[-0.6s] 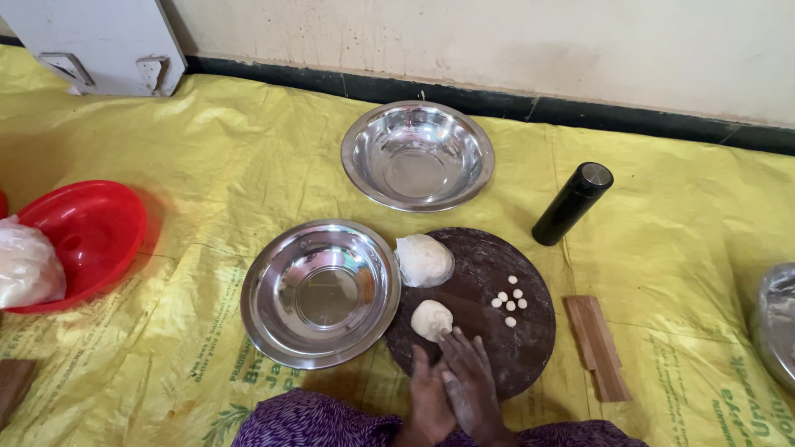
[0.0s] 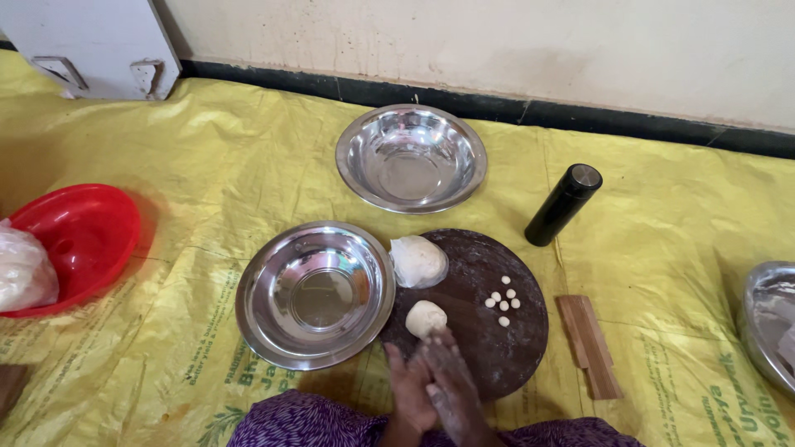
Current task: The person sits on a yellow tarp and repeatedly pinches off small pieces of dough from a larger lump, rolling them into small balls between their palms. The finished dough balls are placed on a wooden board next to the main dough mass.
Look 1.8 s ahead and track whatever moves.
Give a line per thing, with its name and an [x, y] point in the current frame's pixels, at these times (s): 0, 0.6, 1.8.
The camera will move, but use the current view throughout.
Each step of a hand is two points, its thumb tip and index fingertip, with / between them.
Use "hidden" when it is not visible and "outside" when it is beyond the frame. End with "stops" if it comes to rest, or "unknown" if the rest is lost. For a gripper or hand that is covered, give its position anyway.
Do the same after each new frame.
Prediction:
small dough ball: hidden [486, 356] [509, 317]
left hand: [385, 349]/[441, 334] [369, 347]/[408, 324] [368, 347]/[406, 328]
right hand: [432, 381]/[427, 346] [504, 358]/[492, 351] [518, 319]/[528, 308]

